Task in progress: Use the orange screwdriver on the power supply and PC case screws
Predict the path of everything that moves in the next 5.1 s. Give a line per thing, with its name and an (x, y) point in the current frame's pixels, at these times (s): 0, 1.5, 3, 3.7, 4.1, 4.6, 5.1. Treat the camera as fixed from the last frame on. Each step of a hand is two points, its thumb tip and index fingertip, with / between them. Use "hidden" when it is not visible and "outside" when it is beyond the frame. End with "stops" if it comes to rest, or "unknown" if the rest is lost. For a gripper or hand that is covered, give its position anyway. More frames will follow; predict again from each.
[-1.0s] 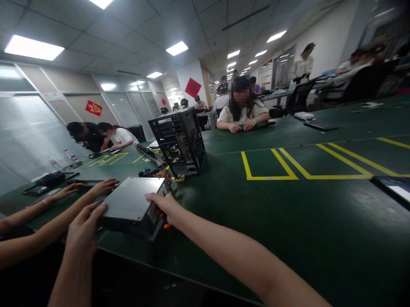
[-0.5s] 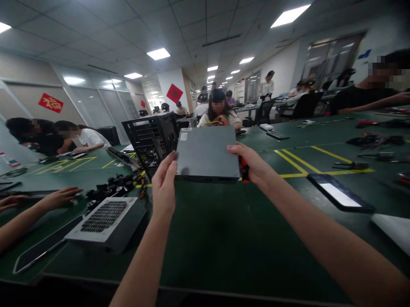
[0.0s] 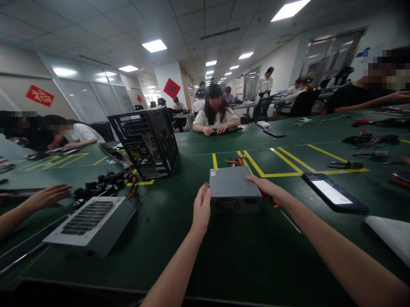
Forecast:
orange and black screwdriver: hidden (272, 193) (259, 198) (259, 198) (262, 199) (316, 242) (292, 249)
left hand: (210, 191)/(209, 184) (238, 226)/(246, 224) (164, 188)/(161, 185) (149, 180)/(150, 182) (161, 185)/(163, 185) (223, 206)/(221, 192) (225, 206)/(218, 192)

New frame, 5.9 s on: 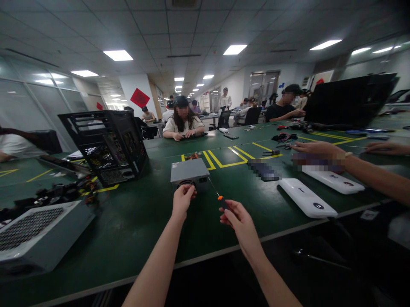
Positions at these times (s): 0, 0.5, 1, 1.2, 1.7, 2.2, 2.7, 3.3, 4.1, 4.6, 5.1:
orange and black screwdriver: (222, 200) (215, 202) (237, 191) (217, 196) (206, 188) (220, 219) (221, 221) (218, 220) (211, 212) stops
left hand: (194, 187)/(195, 188) (191, 188)/(192, 187) (199, 196)/(202, 192) (200, 196)/(203, 195) (195, 192)/(196, 191) (197, 189)/(197, 183) (202, 192)/(202, 184) (203, 192)/(203, 188) (199, 186)/(200, 184) (198, 183)/(202, 182) (199, 184)/(202, 181)
right hand: (225, 209)/(225, 204) (216, 208)/(216, 202) (233, 196)/(235, 194) (223, 200)/(220, 195) (208, 193)/(208, 190) (220, 225)/(218, 223) (222, 229)/(219, 227) (217, 222)/(215, 223) (211, 211)/(209, 211) stops

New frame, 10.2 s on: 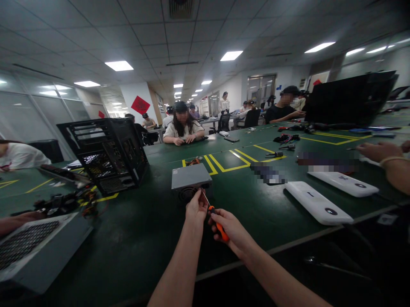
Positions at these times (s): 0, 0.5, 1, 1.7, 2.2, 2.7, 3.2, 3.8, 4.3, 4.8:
orange and black screwdriver: (214, 216) (214, 216) (213, 213) (209, 215) (205, 208) (206, 208) (206, 208) (207, 211) stops
left hand: (201, 191)/(199, 191) (201, 190)/(200, 191) (193, 192)/(193, 189) (197, 191)/(197, 181) stops
right hand: (212, 215)/(211, 215) (212, 214)/(212, 215) (213, 209)/(210, 212) (208, 222)/(210, 211) (207, 225)/(196, 222) (211, 236)/(204, 228) (209, 242)/(205, 224) stops

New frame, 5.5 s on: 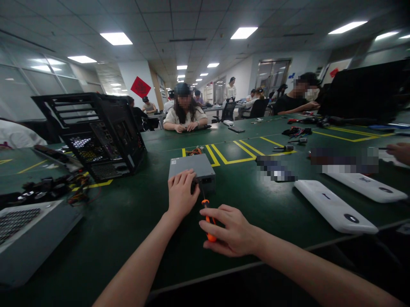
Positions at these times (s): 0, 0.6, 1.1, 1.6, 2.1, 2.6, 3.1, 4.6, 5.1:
orange and black screwdriver: (207, 211) (206, 213) (208, 212) (210, 214) (217, 212) (218, 213) (220, 213) (211, 218) (212, 219)
right hand: (208, 246)/(202, 226) (207, 255)/(205, 227) (207, 250)/(207, 226) (212, 257)/(207, 230) (219, 244)/(216, 226) (223, 224)/(218, 219) (223, 211)/(222, 211) (210, 211)/(209, 215) (213, 210)/(210, 215)

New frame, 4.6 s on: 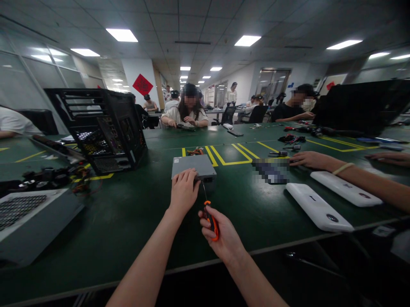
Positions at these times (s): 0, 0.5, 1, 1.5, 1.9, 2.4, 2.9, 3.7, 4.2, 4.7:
left hand: (198, 182)/(199, 175) (197, 182)/(198, 175) (198, 182)/(197, 175) (197, 183)/(198, 175) (202, 190)/(205, 188) (201, 189)/(206, 186) (200, 188)/(206, 184) stops
right hand: (209, 205)/(207, 208) (211, 204)/(208, 208) (208, 206)/(206, 209) (208, 209)/(208, 210) (210, 207)/(205, 207) (218, 207)/(216, 200) (205, 231)/(200, 216) (209, 237)/(203, 218) (207, 238)/(203, 218) (205, 240)/(202, 220)

